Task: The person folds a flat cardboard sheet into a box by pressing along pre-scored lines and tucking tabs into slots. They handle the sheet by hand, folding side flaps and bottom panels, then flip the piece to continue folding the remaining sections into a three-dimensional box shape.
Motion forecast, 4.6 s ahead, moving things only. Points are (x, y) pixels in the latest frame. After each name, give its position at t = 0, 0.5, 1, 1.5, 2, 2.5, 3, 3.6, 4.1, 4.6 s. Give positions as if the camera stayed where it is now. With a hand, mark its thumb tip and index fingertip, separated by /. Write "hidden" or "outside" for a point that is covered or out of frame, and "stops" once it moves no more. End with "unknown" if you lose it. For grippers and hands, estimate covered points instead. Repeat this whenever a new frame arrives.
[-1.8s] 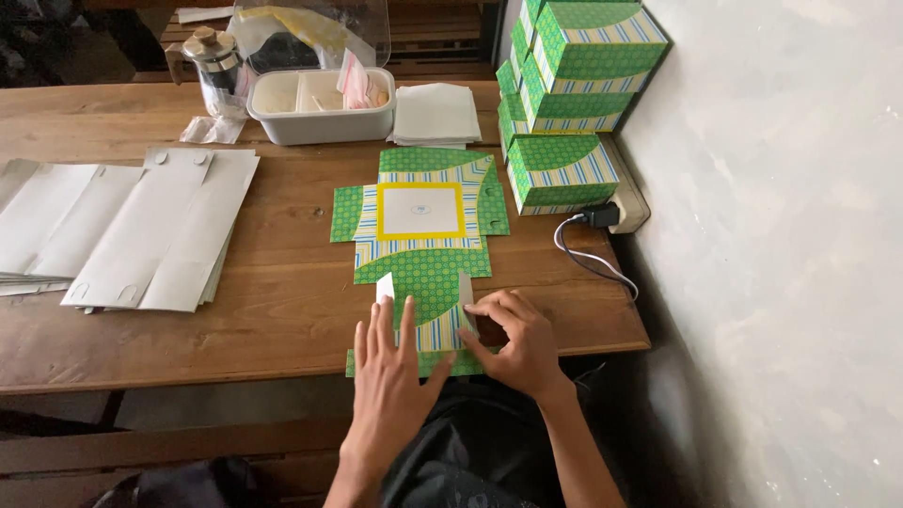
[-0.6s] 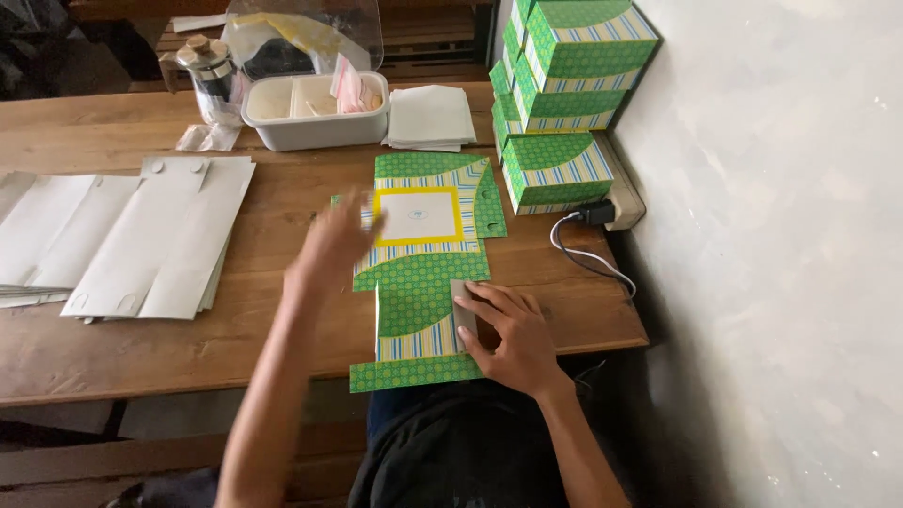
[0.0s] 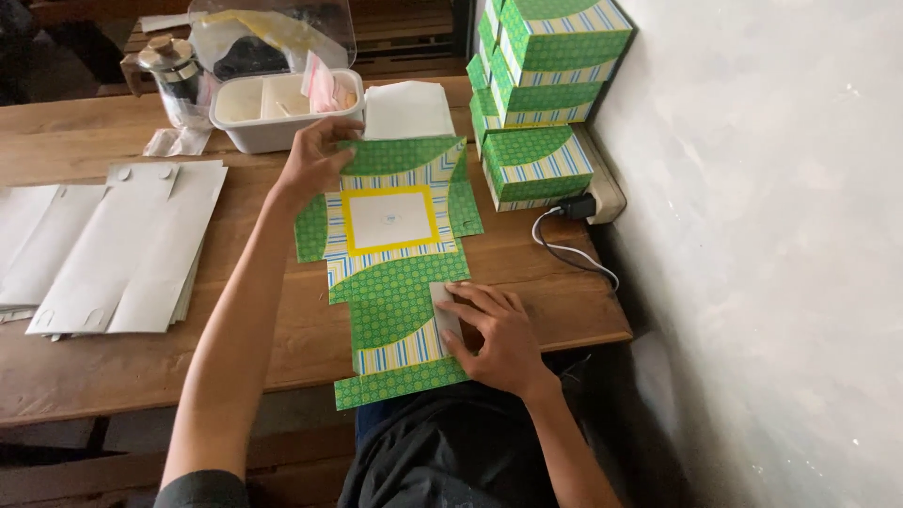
left hand: (356, 160)/(366, 128) (354, 178)/(354, 156) (368, 160)/(369, 141) (375, 280)/(337, 246) (450, 373)/(403, 309) (468, 392)/(447, 324) (467, 394)/(444, 325) (469, 395)/(447, 324) (463, 396)/(445, 327) (459, 394)/(446, 327)
right hand: (441, 331)/(438, 307) (444, 330)/(438, 310) (442, 330)/(439, 311) (446, 333)/(443, 312) (448, 333)/(445, 310) (461, 338)/(449, 320) (462, 362)/(451, 329) (450, 316)/(442, 284) (459, 353)/(449, 316) (460, 372)/(454, 335)

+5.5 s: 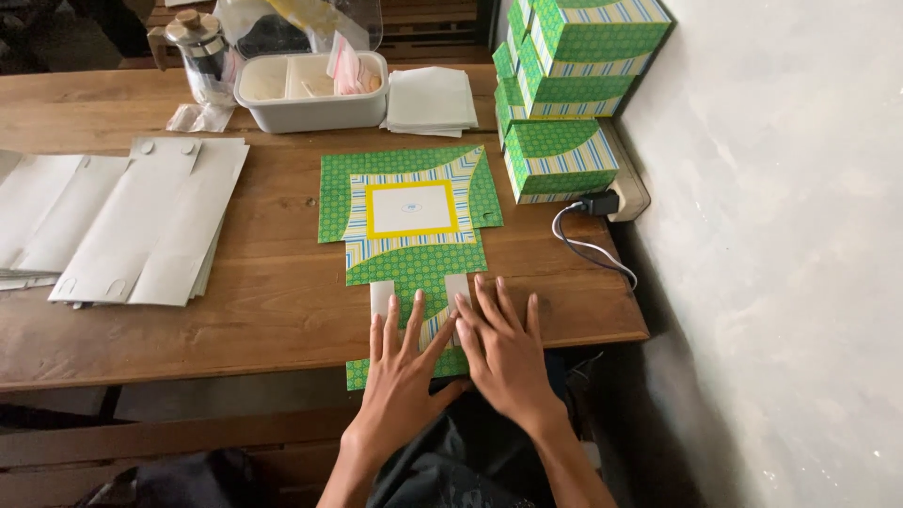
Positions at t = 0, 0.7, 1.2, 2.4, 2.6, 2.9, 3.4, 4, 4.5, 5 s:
left hand: (464, 381)/(456, 313) (449, 381)/(430, 297) (444, 383)/(387, 286) (437, 401)/(385, 303) (428, 386)/(383, 284) (428, 403)/(381, 281) (432, 422)/(379, 314) (424, 392)/(379, 288) (438, 390)/(378, 295) (434, 412)/(377, 320)
right hand: (459, 328)/(455, 294) (444, 347)/(440, 306) (404, 336)/(391, 295) (403, 341)/(387, 302) stops

